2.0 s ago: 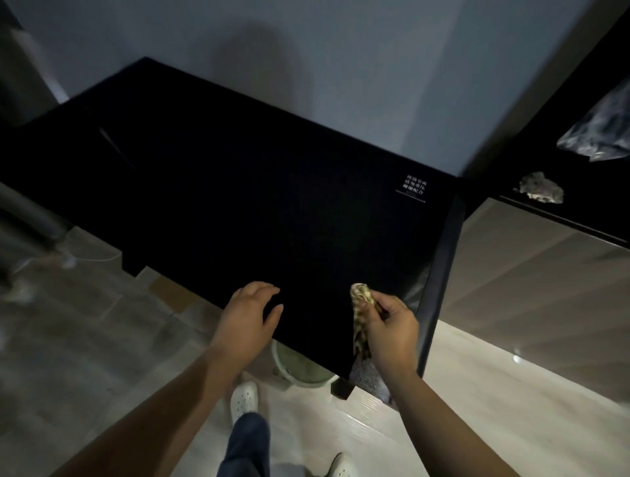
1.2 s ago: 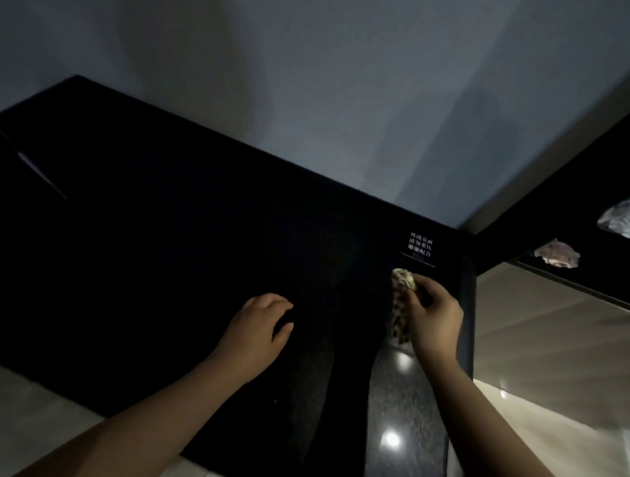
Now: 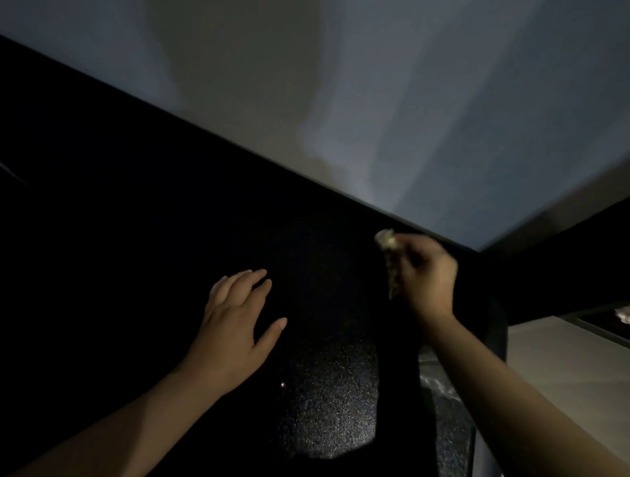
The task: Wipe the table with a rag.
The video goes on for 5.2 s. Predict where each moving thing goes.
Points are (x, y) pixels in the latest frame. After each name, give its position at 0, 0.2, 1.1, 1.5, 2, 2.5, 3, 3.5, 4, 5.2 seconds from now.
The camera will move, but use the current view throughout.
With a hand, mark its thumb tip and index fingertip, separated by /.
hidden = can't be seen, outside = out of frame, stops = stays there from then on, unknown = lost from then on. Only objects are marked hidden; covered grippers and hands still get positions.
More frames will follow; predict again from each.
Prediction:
yellow checkered rag: (390, 256) (418, 236) (335, 315) (351, 291) (368, 320) (343, 386) outside outside outside (374, 220)
left hand: (284, 317)/(270, 283) (284, 316)/(270, 281) (274, 313)/(270, 279) (266, 315)/(268, 288) (218, 416)/(224, 371) (213, 414)/(223, 370) outside outside outside (247, 314)/(240, 285)
right hand: (393, 248)/(388, 240) (423, 222)/(421, 218) (341, 330)/(333, 315) (353, 303)/(350, 288) (369, 322)/(371, 307) (337, 379)/(336, 367) outside outside outside (373, 204)/(374, 200)

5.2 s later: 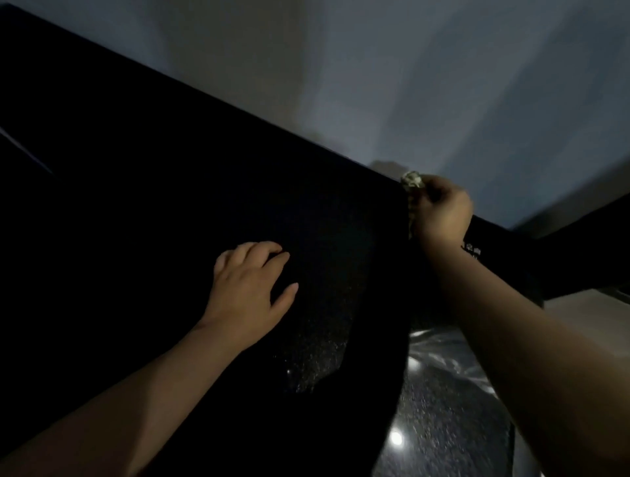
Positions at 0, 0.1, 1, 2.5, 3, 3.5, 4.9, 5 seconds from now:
yellow checkered rag: (412, 196) (411, 191) (343, 244) (355, 329) (324, 392) outside outside outside
left hand: (297, 284)/(285, 258) (298, 286)/(285, 259) (297, 284)/(286, 257) (195, 433)/(211, 374) (164, 473)/(181, 402) (166, 466)/(179, 399) outside outside
right hand: (412, 180)/(412, 177) (410, 174)/(409, 173) (343, 247)/(341, 234) (356, 325)/(356, 310) (328, 398)/(325, 377) outside outside outside

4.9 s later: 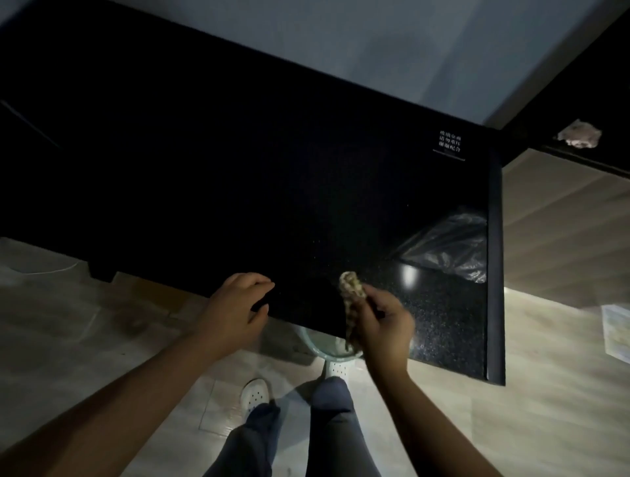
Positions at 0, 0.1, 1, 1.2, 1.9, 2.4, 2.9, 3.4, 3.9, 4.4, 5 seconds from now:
yellow checkered rag: (352, 300) (367, 276) (390, 117) (382, 107) (371, 98) (344, 116) (337, 137) (362, 127) (357, 136) (350, 148) (362, 172)
left hand: (267, 301)/(272, 279) (273, 289)/(276, 265) (309, 154)/(298, 138) (304, 139)/(292, 120) (301, 140)/(289, 128) (302, 140)/(288, 128) (301, 142)/(288, 128) (301, 142)/(289, 128) (300, 145)/(288, 127) (301, 144)/(287, 126) (282, 194)/(280, 183)
right hand: (354, 295)/(353, 286) (370, 265)/(372, 255) (392, 103)/(392, 100) (387, 93)/(386, 90) (370, 88)/(371, 89) (346, 122)/(342, 114) (341, 143)/(338, 134) (366, 138)/(363, 130) (359, 145)/(357, 137) (353, 155)/(351, 145) (365, 175)/(365, 167)

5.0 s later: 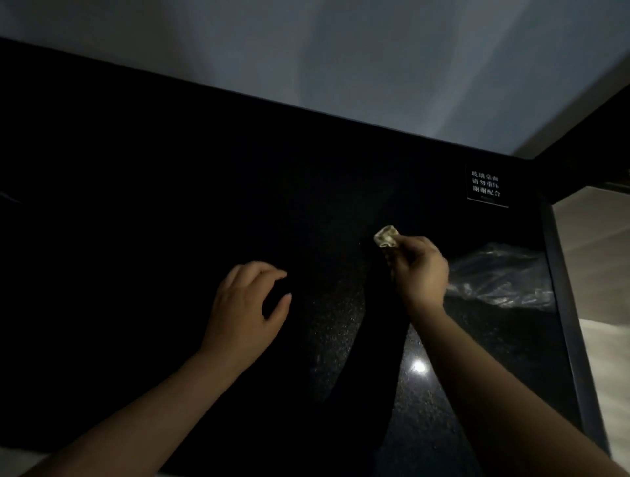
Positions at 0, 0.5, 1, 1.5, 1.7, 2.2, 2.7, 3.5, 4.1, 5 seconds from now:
yellow checkered rag: (387, 242) (394, 239) (355, 307) (317, 416) (377, 369) outside (346, 306) (341, 186) (348, 116) (334, 116)
left hand: (286, 293)/(281, 275) (276, 327)/(268, 304) (276, 328)/(267, 303) (275, 325)/(266, 301) (276, 326)/(267, 302) (264, 371)/(265, 353) (237, 351)/(238, 332) (239, 223)/(239, 210) (246, 193)/(242, 181) (246, 192)/(243, 179)
right hand: (391, 245)/(390, 234) (400, 246)/(396, 235) (361, 310)/(357, 300) (326, 419)/(313, 408) (385, 376)/(377, 361) outside (350, 303)/(345, 291) (340, 169)/(342, 165) (356, 115)/(353, 110) (338, 113)/(337, 110)

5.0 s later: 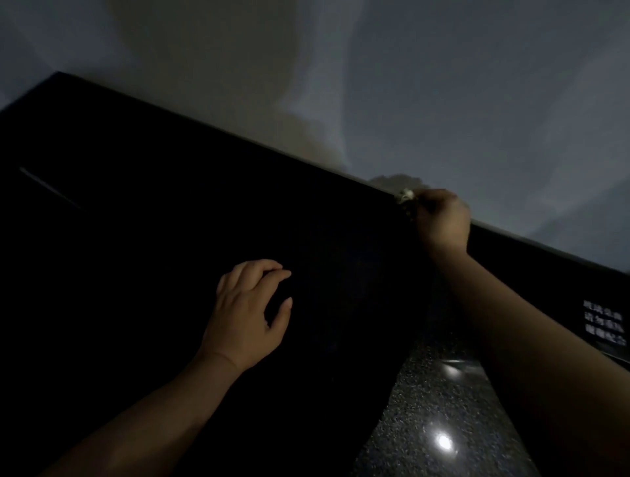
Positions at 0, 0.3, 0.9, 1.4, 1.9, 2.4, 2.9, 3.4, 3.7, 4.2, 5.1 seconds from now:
yellow checkered rag: (406, 201) (356, 245) (349, 286) (389, 266) (404, 285) (394, 317) (367, 379) (321, 412) (385, 386) outside outside
left hand: (288, 297)/(287, 273) (288, 298)/(287, 274) (288, 298)/(287, 274) (288, 297)/(287, 273) (288, 298)/(287, 273) (288, 298)/(285, 273) (287, 298)/(286, 274) (227, 451)/(237, 411) (223, 464)/(231, 414) (222, 476)/(232, 414) outside
right hand: (412, 199)/(411, 194) (363, 251)/(357, 243) (357, 298)/(350, 286) (393, 277)/(391, 273) (408, 286)/(405, 280) (401, 320)/(396, 306) (380, 372)/(366, 358) (327, 423)/(319, 409) (398, 396)/(392, 375) outside/(321, 473) outside

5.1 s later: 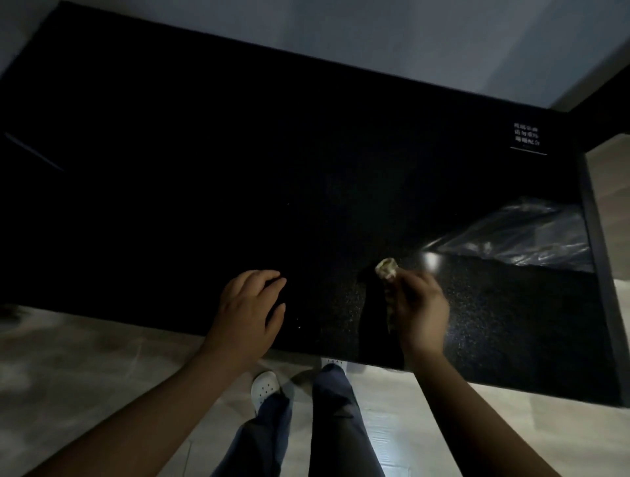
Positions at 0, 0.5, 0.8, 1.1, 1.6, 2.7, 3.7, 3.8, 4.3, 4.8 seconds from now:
yellow checkered rag: (388, 279) (329, 343) (354, 274) (298, 326) (366, 208) (373, 67) (331, 99) (325, 117) (337, 121) (341, 135)
left hand: (282, 302)/(281, 282) (265, 306)/(271, 285) (253, 294)/(257, 277) (233, 290)/(237, 274) (256, 268)/(258, 257) (300, 160)/(291, 152) (297, 150)/(284, 141) stops
right hand: (394, 283)/(391, 270) (331, 340)/(327, 337) (360, 265)/(356, 258) (302, 331)/(298, 325) (369, 193)/(368, 190) (381, 53)/(378, 54) (336, 101)/(336, 103) (330, 121)/(326, 119) (342, 125)/(339, 123) (344, 140)/(342, 135)

